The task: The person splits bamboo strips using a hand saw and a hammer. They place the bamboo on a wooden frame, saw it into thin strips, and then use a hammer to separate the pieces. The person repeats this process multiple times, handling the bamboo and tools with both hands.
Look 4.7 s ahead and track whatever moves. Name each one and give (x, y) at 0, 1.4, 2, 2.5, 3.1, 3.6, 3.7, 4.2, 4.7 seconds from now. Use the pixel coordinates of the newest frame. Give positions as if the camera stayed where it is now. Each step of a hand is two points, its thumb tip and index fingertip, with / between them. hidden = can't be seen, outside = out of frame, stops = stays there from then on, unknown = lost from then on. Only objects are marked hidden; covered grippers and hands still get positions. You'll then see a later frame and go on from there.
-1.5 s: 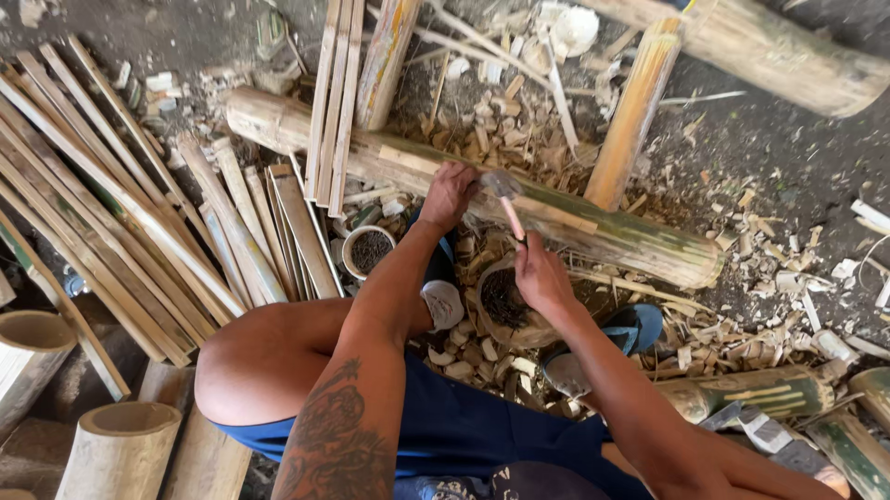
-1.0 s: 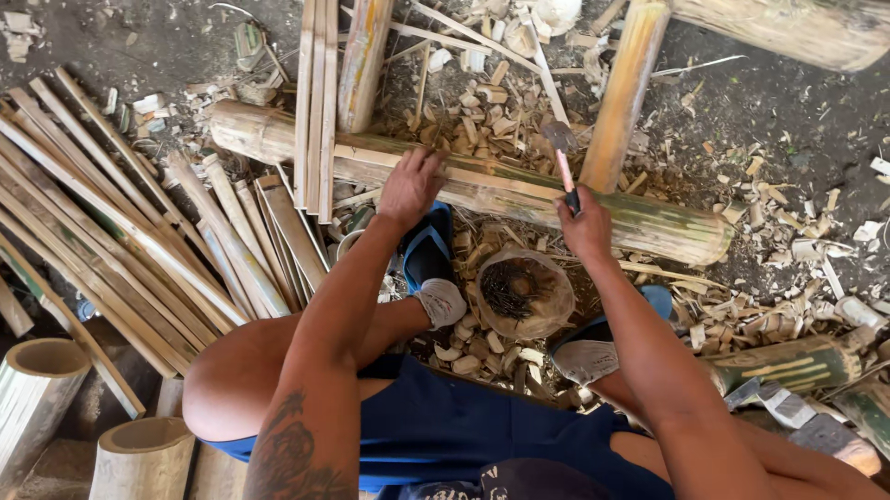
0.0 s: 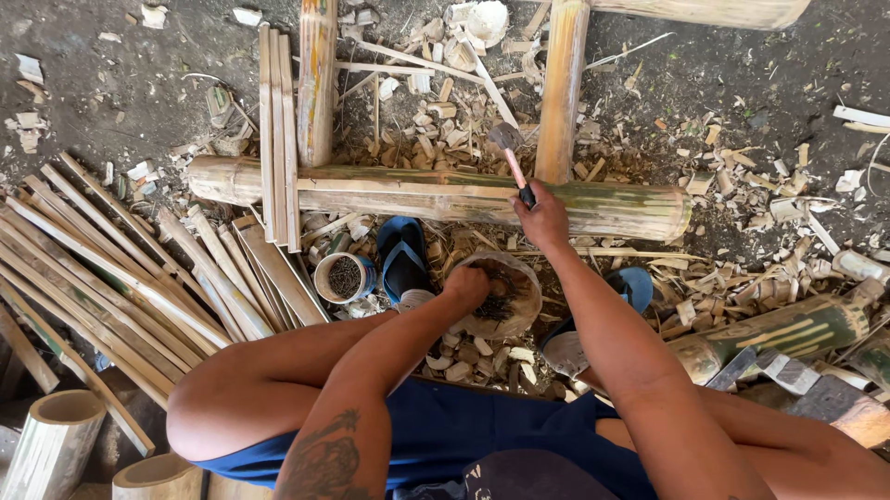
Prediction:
claw hammer: (515, 167) (536, 202) (547, 190) (530, 210) (565, 179) (579, 173) (571, 165) (574, 118) (533, 97)
short pale bamboo slat: (407, 187) (406, 186) (405, 185) (403, 187) (436, 165) (436, 173) (429, 172) stops
left hand: (474, 294)/(471, 291) (500, 191)/(497, 188) (499, 191)/(497, 189) (498, 192)/(498, 191) (473, 177)/(484, 161) (474, 172)/(475, 173) stops
right hand: (509, 198)/(524, 197) (550, 237)/(553, 217) (551, 234)/(555, 216) (549, 253)/(556, 238) (568, 211)/(565, 206) (574, 204)/(571, 201) (577, 202)/(583, 186) (576, 134)/(578, 126) (552, 103)/(528, 89)

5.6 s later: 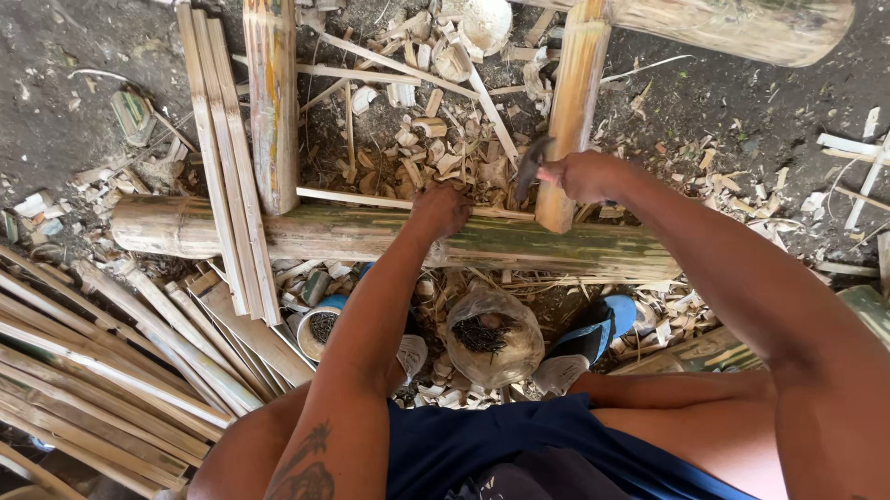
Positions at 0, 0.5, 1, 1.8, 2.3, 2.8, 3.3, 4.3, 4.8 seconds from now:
claw hammer: (545, 172) (573, 97) (543, 159) (499, 154) (384, 163) (359, 113) (347, 158) (352, 138) (339, 181)
short pale bamboo slat: (413, 206) (414, 206) (411, 202) (422, 210) (398, 211) (398, 216) stops
left hand: (468, 211)/(468, 210) (468, 211)/(468, 207) (465, 210)/(467, 207) (395, 256)/(397, 183) (388, 279)/(374, 195) (393, 282)/(379, 205) stops
right hand: (555, 167)/(538, 159) (562, 145)/(554, 132) (562, 163)/(541, 153) (515, 174)/(499, 147) (408, 179)/(384, 151) (378, 132)/(364, 103) (376, 157)/(353, 147) (368, 147)/(347, 132) (352, 177)/(328, 164)

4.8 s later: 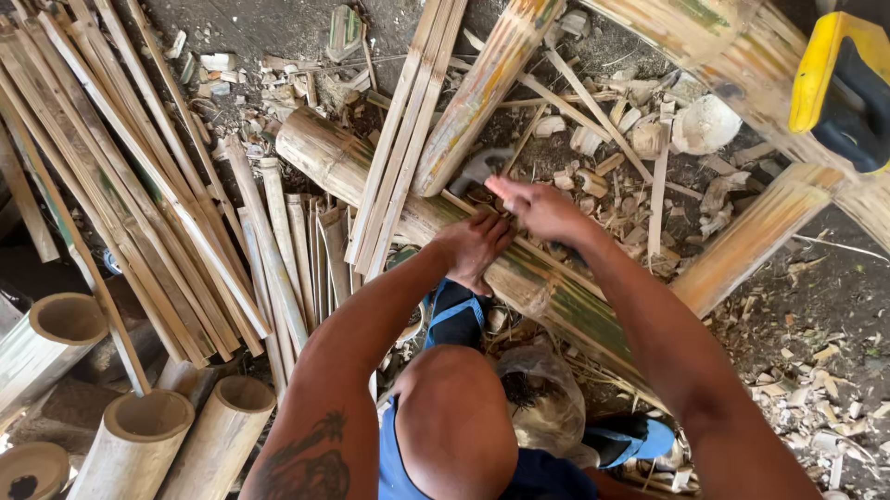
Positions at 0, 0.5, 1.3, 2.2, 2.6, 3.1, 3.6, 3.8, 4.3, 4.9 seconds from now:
claw hammer: (498, 186) (547, 155) (680, 190) (677, 184) (582, 229) (587, 236) (714, 275) (737, 272) (713, 286) (743, 372)
short pale bamboo slat: (528, 247) (530, 250) (535, 252) (537, 249) (535, 245) (538, 248) (540, 249) (536, 246) (539, 249) (566, 244)
left hand: (491, 300)/(514, 230) (492, 301)/(516, 229) (488, 304)/(510, 225) (489, 299)/(513, 221) (489, 297)/(512, 221) (492, 297)/(515, 221) (540, 343)/(585, 269) (581, 359)/(609, 287) (585, 360)/(604, 285) (501, 197)/(500, 194)
right hand: (512, 190)/(497, 165) (560, 171)/(550, 144) (644, 203)/(632, 213) (634, 198)/(625, 197) (611, 230)/(600, 223) (603, 225)/(600, 214) (686, 270)/(688, 258) (712, 282)/(710, 256) (719, 307)/(704, 290) (679, 278)/(694, 259)

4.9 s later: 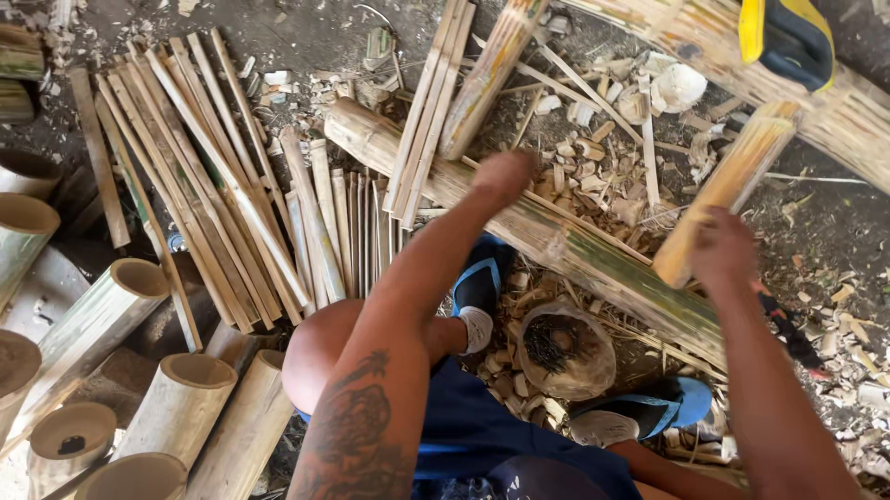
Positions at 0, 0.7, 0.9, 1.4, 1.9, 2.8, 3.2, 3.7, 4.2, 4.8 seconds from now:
long green-backed bamboo strip: (439, 114) (462, 112) (486, 133) (518, 119) (535, 87) (570, 5) (562, 13) (565, 10) (554, 4) (592, 29)
yellow-handled hand saw: (786, 39) (786, 39) (786, 39) (786, 39) (786, 39) (786, 39) (786, 39) (786, 39) (786, 39) outside
left hand: (524, 168)/(524, 168) (465, 157)/(469, 168) (505, 181)/(508, 191) (524, 172)/(535, 167) outside (570, 8)/outside (567, 2)/(561, 27) (574, 1)/(564, 22) outside/(553, 21) (631, 20)/(610, 29)
right hand: (688, 222)/(699, 204) (509, 209)/(501, 209) (533, 204)/(512, 208) (544, 251)/(548, 227) (538, 176)/(536, 154) outside (600, 2)/outside outside outside (741, 101)/(782, 52)

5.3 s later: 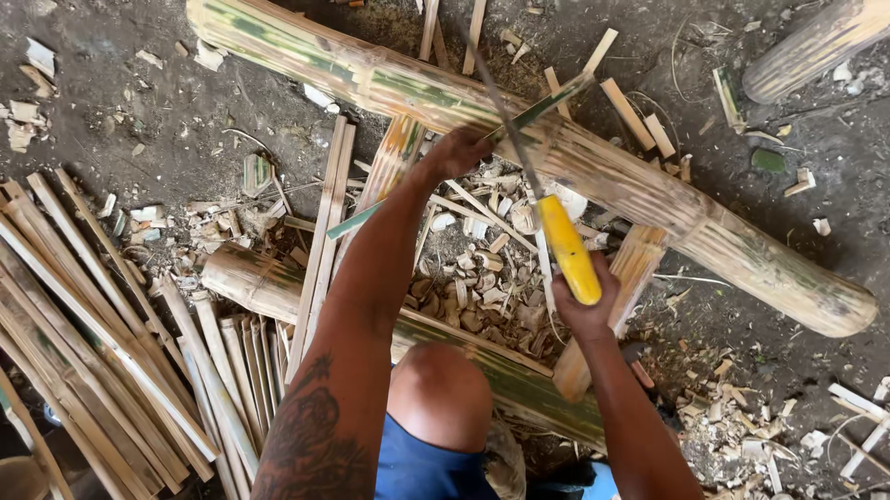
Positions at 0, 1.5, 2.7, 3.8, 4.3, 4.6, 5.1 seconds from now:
long green-backed bamboo strip: (462, 153) (459, 140) (460, 143) (457, 130) (463, 131) stops
yellow-handled hand saw: (559, 229) (584, 259) (594, 281) (612, 287) (604, 270) (552, 183) (576, 217)
left hand: (493, 142)/(496, 156) (488, 123)/(470, 135) (490, 122)/(472, 143) (486, 123)/(461, 135) (487, 127)/(462, 134) (490, 124)/(462, 133) (493, 121)/(466, 138)
right hand: (571, 262)/(582, 250) (584, 272)/(580, 255) (589, 286)/(586, 274) (608, 303)/(609, 297) (602, 272)/(598, 257) (566, 226)/(568, 224) (572, 235)/(574, 220)

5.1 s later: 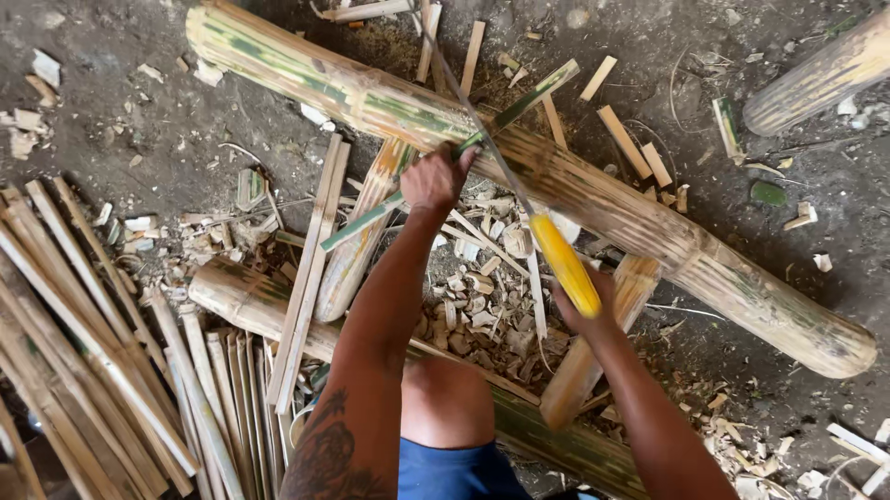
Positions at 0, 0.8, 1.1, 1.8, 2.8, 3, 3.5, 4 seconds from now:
long green-backed bamboo strip: (451, 156) (400, 200) (401, 196) (401, 205) (411, 201) (415, 193) (409, 192) (401, 195)
yellow-handled hand saw: (556, 247) (544, 253) (554, 307) (508, 198) (536, 289) (537, 288) (530, 250) (543, 265)
left hand: (473, 151)/(449, 165) (456, 145)/(449, 161) (457, 144)/(451, 162) (460, 146)/(453, 160) (451, 179)/(446, 175) (469, 157)/(441, 181) (471, 164)/(447, 169) (459, 152)/(438, 168)
right hand: (548, 267)/(550, 252) (550, 291)/(550, 285) (546, 320)/(546, 301) (519, 248)/(518, 237) (530, 342)/(530, 326) (541, 326)/(542, 313) (535, 304)/(539, 294) (553, 313)/(558, 304)

